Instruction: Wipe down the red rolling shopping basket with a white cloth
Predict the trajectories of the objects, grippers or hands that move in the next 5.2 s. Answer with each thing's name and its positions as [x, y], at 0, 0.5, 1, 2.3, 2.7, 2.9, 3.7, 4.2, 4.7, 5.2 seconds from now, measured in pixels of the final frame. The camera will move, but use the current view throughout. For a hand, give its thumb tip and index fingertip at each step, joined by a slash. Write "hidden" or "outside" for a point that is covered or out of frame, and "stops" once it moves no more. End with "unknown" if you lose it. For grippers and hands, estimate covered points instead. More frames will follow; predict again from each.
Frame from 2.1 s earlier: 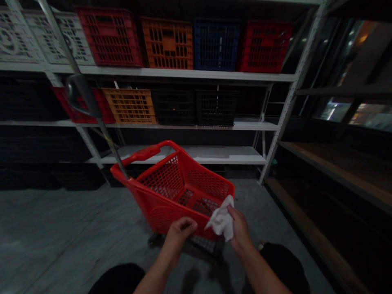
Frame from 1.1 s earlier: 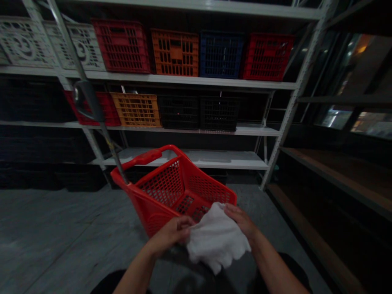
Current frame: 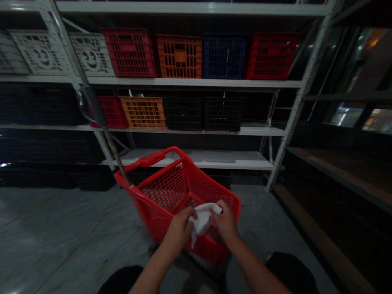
red rolling shopping basket: [184, 198] [184, 198] [187, 201] [192, 200] [192, 197] [190, 198] [194, 197] [191, 196] [188, 195] [188, 191]
white cloth: [203, 220] [195, 237] [217, 217] [160, 198] [166, 195] [187, 203] [160, 194] [213, 208] [188, 207] [211, 214]
left hand: [191, 223]/[198, 217] [173, 210]/[171, 201] [139, 174]/[130, 168] [151, 178]/[150, 180] [150, 177]/[149, 179] stops
right hand: [212, 213]/[214, 212] [204, 245]/[196, 241] [221, 218]/[215, 215] [164, 197]/[157, 194] [172, 199]/[167, 197] [191, 205]/[184, 202] [166, 196]/[159, 192] [220, 213]/[211, 208] [194, 212]/[186, 206] [214, 217]/[207, 212]

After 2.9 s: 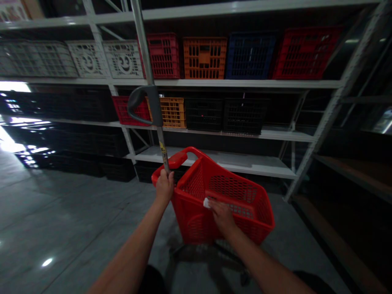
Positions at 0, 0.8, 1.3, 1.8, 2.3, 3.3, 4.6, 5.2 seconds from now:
red rolling shopping basket: [214, 199] [218, 199] [214, 197] [210, 196] [210, 191] stops
white cloth: [207, 203] [181, 191] [233, 212] [207, 207] [230, 218] [244, 222] [245, 211] [252, 208]
right hand: [211, 206]/[204, 202] [187, 194]/[181, 189] [240, 219]/[231, 212] [213, 213]/[205, 206] [234, 222]/[226, 216] [248, 227]/[242, 220] [246, 214]/[241, 212] [249, 212]/[244, 213]

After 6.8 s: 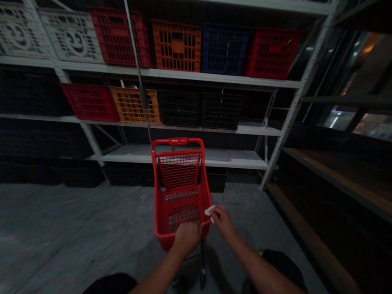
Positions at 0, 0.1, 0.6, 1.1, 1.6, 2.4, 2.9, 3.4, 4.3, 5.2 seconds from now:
red rolling shopping basket: [182, 194] [182, 195] [186, 197] [189, 196] [188, 196] [187, 198] [186, 199] [183, 195] [178, 199] [168, 195]
white cloth: [210, 212] [210, 217] [212, 195] [212, 215] [208, 213] [207, 195] [205, 200] [181, 222] [217, 174] [219, 171]
left hand: [204, 222]/[199, 229] [204, 224]/[198, 231] [198, 231]/[192, 239] [197, 233]/[190, 240] [195, 232]/[189, 239] [190, 236]/[184, 243] [182, 241]/[174, 247] [181, 231]/[178, 231] [158, 231]/[155, 238] [180, 194]/[176, 197]
right hand: [213, 212]/[209, 212] [213, 218]/[209, 217] [211, 198]/[210, 194] [214, 216]/[210, 213] [208, 213]/[204, 210] [211, 199]/[204, 196] [209, 203]/[203, 201] [188, 221]/[180, 221] [219, 174]/[215, 173] [223, 168]/[219, 166]

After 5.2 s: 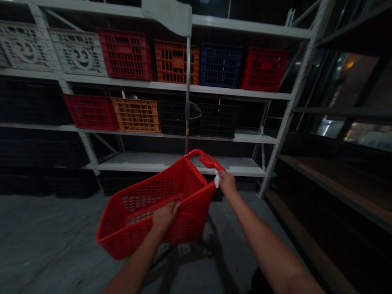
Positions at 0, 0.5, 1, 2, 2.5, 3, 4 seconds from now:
white cloth: [217, 180] [208, 203] [212, 201] [224, 190] [224, 189] [227, 181] [215, 180]
left hand: [179, 204]/[174, 207] [175, 212]/[169, 216] [177, 214]/[170, 217] [208, 207]/[196, 209] [206, 206]/[194, 208] [203, 206]/[193, 208] [203, 220]/[191, 220]
right hand: [221, 177]/[217, 175] [212, 208]/[206, 206] [217, 209]/[210, 206] [227, 186]/[224, 192] [228, 189]/[222, 191] [229, 182]/[226, 179] [219, 185]/[217, 186]

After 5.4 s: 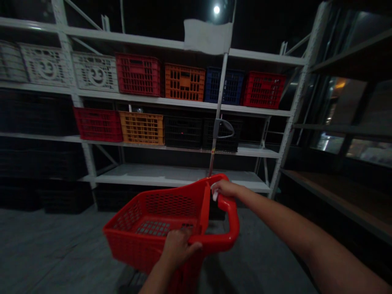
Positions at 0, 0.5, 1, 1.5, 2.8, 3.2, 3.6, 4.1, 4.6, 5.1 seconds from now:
red rolling shopping basket: [173, 229] [175, 224] [180, 218] [182, 216] [181, 215] [178, 214] [175, 216] stops
white cloth: [215, 193] [218, 196] [215, 212] [226, 191] [216, 194] [203, 194] [217, 196] [212, 208] [211, 208] [221, 213]
left hand: [201, 241]/[190, 242] [186, 237]/[179, 237] [207, 221]/[204, 225] [205, 222]/[196, 229] [183, 225]/[176, 232] [192, 221]/[177, 225] [180, 225]/[166, 227] [172, 229]/[158, 230] [171, 228]/[159, 231] [176, 228]/[162, 228]
right hand: [219, 189]/[214, 193] [226, 205]/[217, 201] [220, 223]/[215, 210] [228, 194]/[224, 194] [221, 195]/[218, 196] [209, 194]/[206, 197] [223, 200]/[220, 202] [216, 216]/[211, 213] [217, 218]/[211, 211] [221, 212]/[224, 210]

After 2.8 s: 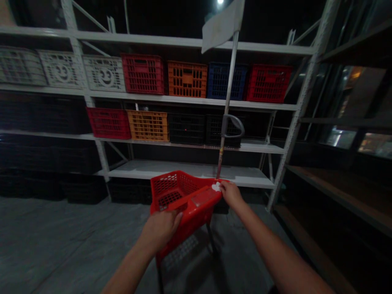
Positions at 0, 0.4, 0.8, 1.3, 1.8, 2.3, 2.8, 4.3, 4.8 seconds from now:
red rolling shopping basket: [183, 204] [180, 203] [177, 205] [178, 208] [179, 208] [179, 206] [176, 210] [179, 208] [177, 211]
white cloth: [216, 187] [204, 187] [217, 189] [212, 199] [210, 199] [221, 205] [215, 212] [223, 196] [214, 206]
left hand: [184, 213]/[178, 219] [193, 210]/[179, 214] [181, 213]/[169, 215] [174, 216]/[162, 217] [174, 216]/[163, 218] [177, 215]/[166, 216] [170, 219]/[159, 219] [152, 219]/[152, 205] [206, 215]/[200, 219]
right hand: [221, 188]/[218, 188] [209, 187]/[207, 190] [223, 192]/[219, 194] [215, 206]/[210, 204] [216, 209]/[211, 202] [221, 204]/[223, 202] [215, 208]/[215, 203] [222, 199]/[219, 197] [211, 211]/[207, 214]

